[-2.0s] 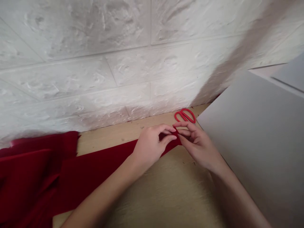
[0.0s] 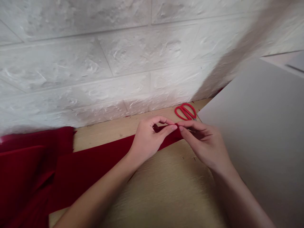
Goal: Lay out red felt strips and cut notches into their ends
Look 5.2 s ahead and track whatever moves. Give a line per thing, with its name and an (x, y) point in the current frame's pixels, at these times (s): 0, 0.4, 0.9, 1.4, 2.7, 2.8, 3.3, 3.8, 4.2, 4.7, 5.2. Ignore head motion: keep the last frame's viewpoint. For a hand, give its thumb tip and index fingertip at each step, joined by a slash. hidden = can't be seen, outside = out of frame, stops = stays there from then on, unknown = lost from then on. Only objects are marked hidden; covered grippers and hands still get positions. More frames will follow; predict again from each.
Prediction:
red felt strip: (112, 156) (112, 156) (112, 155) (110, 154) (112, 152) (113, 152) (114, 152) (115, 153) (115, 152) (116, 152) (122, 166)
left hand: (177, 126)/(175, 126) (177, 125)/(174, 126) (176, 127)/(173, 129) (178, 132)/(179, 131) (174, 133)/(177, 138) (175, 132)/(178, 136) (178, 131)/(176, 133) (177, 129)/(174, 131) (176, 130)/(173, 130) (178, 129)/(176, 128) (167, 118)/(162, 117)
right hand: (178, 127)/(173, 127) (178, 128)/(174, 127) (175, 131)/(172, 126) (180, 136)/(184, 128) (180, 131)/(176, 132) (181, 130)/(177, 131) (182, 131)/(176, 130) (180, 132)/(174, 130) (179, 134)/(174, 130) (179, 129)/(174, 128) (178, 127)/(176, 129)

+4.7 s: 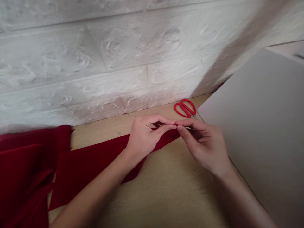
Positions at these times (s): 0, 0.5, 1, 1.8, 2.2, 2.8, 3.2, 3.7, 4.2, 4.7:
red felt strip: (113, 150) (119, 164) (121, 164) (109, 148) (104, 148) (137, 146) (117, 152) (114, 148) (119, 145) (113, 147)
left hand: (176, 125)/(175, 124) (165, 114)/(160, 113) (166, 118)/(162, 116) (176, 132)/(173, 132) (173, 134)/(172, 132) (150, 145)/(148, 144) (102, 159)/(92, 160) (196, 159)/(172, 127) (115, 134)/(109, 121) (73, 128)/(81, 126)
right hand: (178, 126)/(173, 124) (177, 123)/(174, 126) (177, 124)/(178, 132) (171, 132)/(171, 138) (171, 133)/(170, 141) (204, 109)/(199, 124) (177, 120)/(178, 130) (173, 127)/(173, 129) stops

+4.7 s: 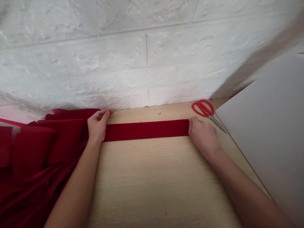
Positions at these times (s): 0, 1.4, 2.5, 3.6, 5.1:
red felt strip: (137, 131) (141, 128) (138, 128) (139, 125) (141, 128)
left hand: (110, 110)/(113, 111) (120, 121)/(114, 126) (203, 146)/(187, 123) (100, 107)/(106, 110) (192, 112)/(188, 117)
right hand: (190, 121)/(192, 126) (194, 120)/(192, 123) (191, 121)/(190, 121) (191, 119)/(190, 122) (200, 116)/(201, 128)

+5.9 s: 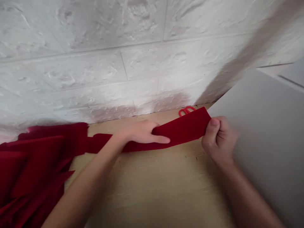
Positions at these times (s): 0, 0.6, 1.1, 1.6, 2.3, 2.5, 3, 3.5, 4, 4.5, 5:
red felt strip: (145, 144) (84, 157) (74, 167) (91, 162) (85, 165) (84, 166) (66, 168) (53, 169) (49, 171) (55, 168) (55, 169)
red-handled scissors: (189, 110) (189, 110) (189, 110) (185, 113) (170, 140) (170, 141) (173, 135) (138, 150) (127, 151) (131, 150) (134, 150)
left hand: (169, 140)/(162, 139) (67, 161)/(60, 153) (153, 135)/(150, 133) (151, 132)/(147, 135) (150, 130)/(147, 133) (150, 130)/(147, 132) (136, 115)/(128, 122) (122, 107)/(119, 115) (126, 113)/(119, 123) (129, 116)/(124, 125) (130, 118)/(127, 125)
right hand: (208, 121)/(204, 129) (152, 136)/(153, 142) (153, 132)/(156, 137) (181, 113)/(184, 112) (182, 148)/(178, 149) (175, 142)/(180, 142) (174, 139)/(180, 142) (138, 158)/(140, 146) (128, 152)/(134, 150) (131, 150)/(138, 153) (133, 149)/(140, 155)

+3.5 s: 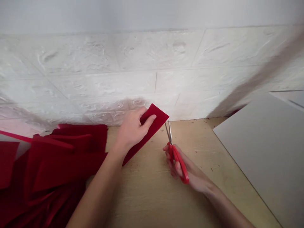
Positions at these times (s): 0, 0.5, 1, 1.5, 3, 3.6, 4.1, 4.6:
red felt strip: (99, 161) (97, 163) (99, 161) (99, 163) (102, 165) (104, 166) stops
red-handled scissors: (174, 153) (168, 152) (168, 152) (168, 152) (168, 151) (170, 150) (172, 150) (173, 150)
left hand: (154, 116)/(149, 122) (157, 121)/(149, 128) (158, 123)/(152, 131) (159, 125)/(154, 131) (163, 130)/(156, 136) (166, 133)/(159, 139) (167, 135)/(166, 140) (169, 138)/(165, 143)
right hand: (169, 161)/(164, 152) (162, 155)/(159, 155) (161, 153)/(162, 158) (161, 153)/(163, 160) (161, 152)/(165, 160) (165, 149)/(168, 159) (167, 148)/(170, 159) (168, 148)/(171, 160)

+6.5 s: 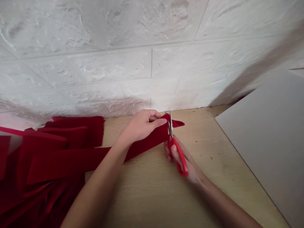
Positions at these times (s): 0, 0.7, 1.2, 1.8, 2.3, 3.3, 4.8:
red-handled scissors: (174, 142) (172, 141) (172, 140) (173, 140) (182, 133) (174, 141) (175, 141)
right hand: (169, 143)/(167, 149) (166, 140)/(166, 147) (165, 139)/(168, 148) (166, 138)/(169, 149) (178, 129)/(176, 141) (167, 140)/(168, 147) (168, 141)/(169, 146)

